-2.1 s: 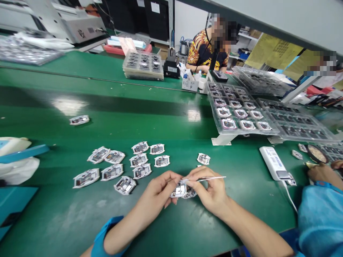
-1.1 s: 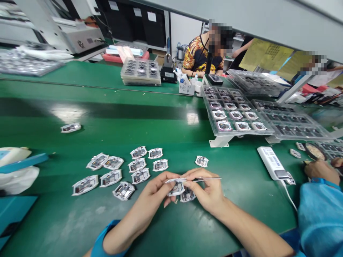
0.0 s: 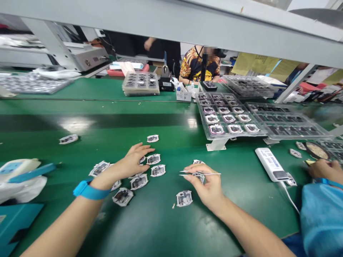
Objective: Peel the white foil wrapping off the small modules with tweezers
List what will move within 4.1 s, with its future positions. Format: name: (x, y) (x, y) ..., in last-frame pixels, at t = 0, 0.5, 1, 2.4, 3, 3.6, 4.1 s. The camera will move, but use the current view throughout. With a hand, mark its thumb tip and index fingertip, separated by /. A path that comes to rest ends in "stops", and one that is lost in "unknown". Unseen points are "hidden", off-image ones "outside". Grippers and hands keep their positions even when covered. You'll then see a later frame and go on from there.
metal tweezers: (200, 174) (200, 173) (196, 174) (194, 184) (193, 183) (194, 180) (198, 174)
small white module: (153, 159) (159, 173) (172, 189) (166, 194) (166, 192) (166, 190) (161, 160)
left hand: (153, 163)/(156, 151) (165, 177)/(165, 166) (175, 185)/(181, 180) (175, 183)/(176, 189) (175, 183)/(176, 187) (173, 183)/(176, 184) (169, 162)/(167, 157)
right hand: (186, 175)/(187, 173) (188, 174)/(190, 172) (181, 178)/(183, 177) (176, 187)/(177, 187) (178, 186)/(177, 187) (179, 184)/(178, 185) (184, 176)/(185, 175)

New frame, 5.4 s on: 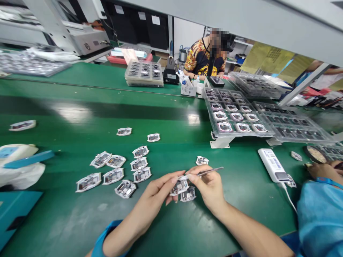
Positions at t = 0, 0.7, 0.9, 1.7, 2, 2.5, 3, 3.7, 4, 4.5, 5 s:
metal tweezers: (204, 172) (208, 198) (207, 199) (203, 181) (202, 177) (202, 180) (202, 181) (203, 174) (202, 175) (204, 178) (205, 171)
small white module: (180, 186) (173, 190) (172, 190) (173, 191) (172, 190) (172, 189) (174, 189) (182, 178) (170, 140) (143, 135) (143, 135)
small white module: (140, 151) (140, 151) (140, 151) (140, 151) (140, 151) (140, 151) (140, 151) (140, 151) (140, 151) (143, 151) (168, 174)
left hand: (180, 179)/(186, 175) (180, 175)/(180, 184) (179, 177)/(180, 186) (180, 179)/(181, 185) (180, 178)/(180, 185) (181, 178)/(180, 185) (180, 179)/(181, 184) (182, 183)/(182, 172) (175, 144)/(171, 139) (151, 153)/(143, 151) (179, 179)/(177, 165)
right hand: (189, 176)/(191, 175) (187, 192)/(184, 195) (186, 194)/(183, 196) (185, 183)/(186, 184) (184, 183)/(187, 182) (185, 183)/(185, 183) (186, 182)/(186, 183) (188, 176)/(188, 176) (188, 176)/(189, 175) (189, 180)/(189, 178) (194, 173)/(197, 171)

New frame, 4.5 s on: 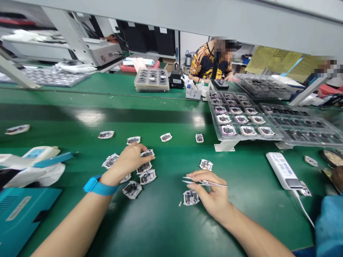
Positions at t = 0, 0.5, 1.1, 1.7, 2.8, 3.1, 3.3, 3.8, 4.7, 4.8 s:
metal tweezers: (205, 183) (207, 175) (207, 175) (210, 194) (205, 184) (207, 179) (206, 181) (206, 181) (209, 177) (210, 175)
small white module: (147, 154) (169, 178) (180, 188) (177, 192) (177, 194) (177, 192) (176, 193) (179, 191) (181, 175) (185, 161)
left hand: (156, 156)/(148, 153) (181, 183)/(180, 168) (180, 178)/(187, 177) (182, 181)/(186, 182) (184, 183)/(187, 184) (184, 182)/(188, 185) (184, 182)/(188, 184) (183, 186)/(188, 182) (187, 179)/(185, 171) (191, 164)/(189, 158)
right hand: (190, 184)/(191, 182) (195, 177)/(199, 176) (191, 178)/(194, 176) (187, 193)/(187, 194) (187, 187)/(189, 186) (190, 183)/(193, 182) (189, 185)/(190, 186) (189, 183)/(190, 184) (194, 177)/(194, 177) (196, 176)/(196, 175)

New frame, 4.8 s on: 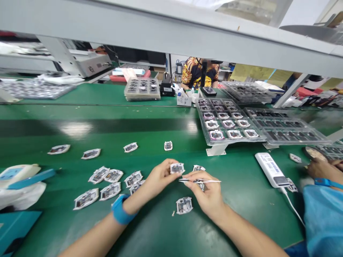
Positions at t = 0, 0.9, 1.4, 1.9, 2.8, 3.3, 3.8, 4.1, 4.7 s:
metal tweezers: (200, 181) (206, 179) (195, 185) (189, 196) (195, 179) (195, 180) stops
small white module: (177, 168) (177, 141) stops
small white module: (168, 146) (170, 165) (162, 199) (160, 195) (163, 196) (162, 194) stops
left hand: (183, 171)/(181, 165) (174, 171)/(174, 156) (174, 198)/(178, 191) (176, 199)/(179, 188) (173, 190)/(178, 189) (174, 195)/(178, 187) stops
right hand: (186, 183)/(187, 182) (192, 180)/(194, 178) (180, 190)/(181, 187) (172, 200)/(172, 200) (179, 185)/(182, 186) (181, 184)/(183, 185) (181, 185)/(184, 184) stops

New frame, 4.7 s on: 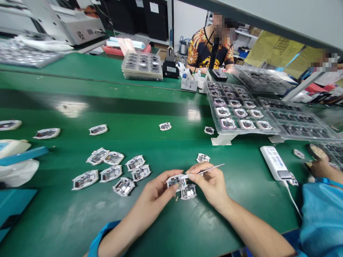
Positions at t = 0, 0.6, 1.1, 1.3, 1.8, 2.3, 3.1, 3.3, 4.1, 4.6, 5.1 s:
left hand: (182, 183)/(183, 173) (183, 183)/(184, 173) (179, 180)/(182, 173) (179, 181)/(182, 174) (180, 183)/(183, 175) (178, 178)/(182, 174) (177, 178)/(181, 174) (176, 178)/(180, 174) (180, 176)/(181, 174) (176, 175)/(181, 172) (178, 177)/(183, 177)

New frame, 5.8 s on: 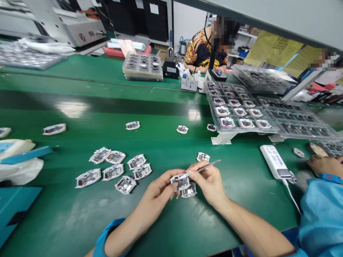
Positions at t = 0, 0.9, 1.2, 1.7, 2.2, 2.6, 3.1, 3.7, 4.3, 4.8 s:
metal tweezers: (204, 168) (203, 171) (203, 171) (206, 170) (202, 174) (205, 186) (203, 170) (203, 172) (202, 178) (205, 168)
small white module: (180, 181) (179, 184) (179, 184) (176, 180) (176, 186) (173, 189) (175, 188) (176, 186) (174, 185) (142, 130)
left hand: (183, 181)/(187, 174) (179, 181)/(186, 176) (181, 183)/(186, 175) (176, 172)/(179, 173) (178, 173)/(181, 180) (179, 176)/(179, 183) (180, 176)/(180, 181) (182, 177)/(181, 182) (180, 178)/(181, 178) (150, 133)/(146, 127)
right hand: (188, 172)/(191, 172) (186, 178)/(189, 177) (187, 177)/(190, 176) (190, 172)/(192, 169) (185, 180)/(188, 178) (185, 186)/(183, 189) (187, 175)/(189, 175) (186, 176)/(188, 177) (186, 178)/(186, 179) (192, 170)/(193, 168)

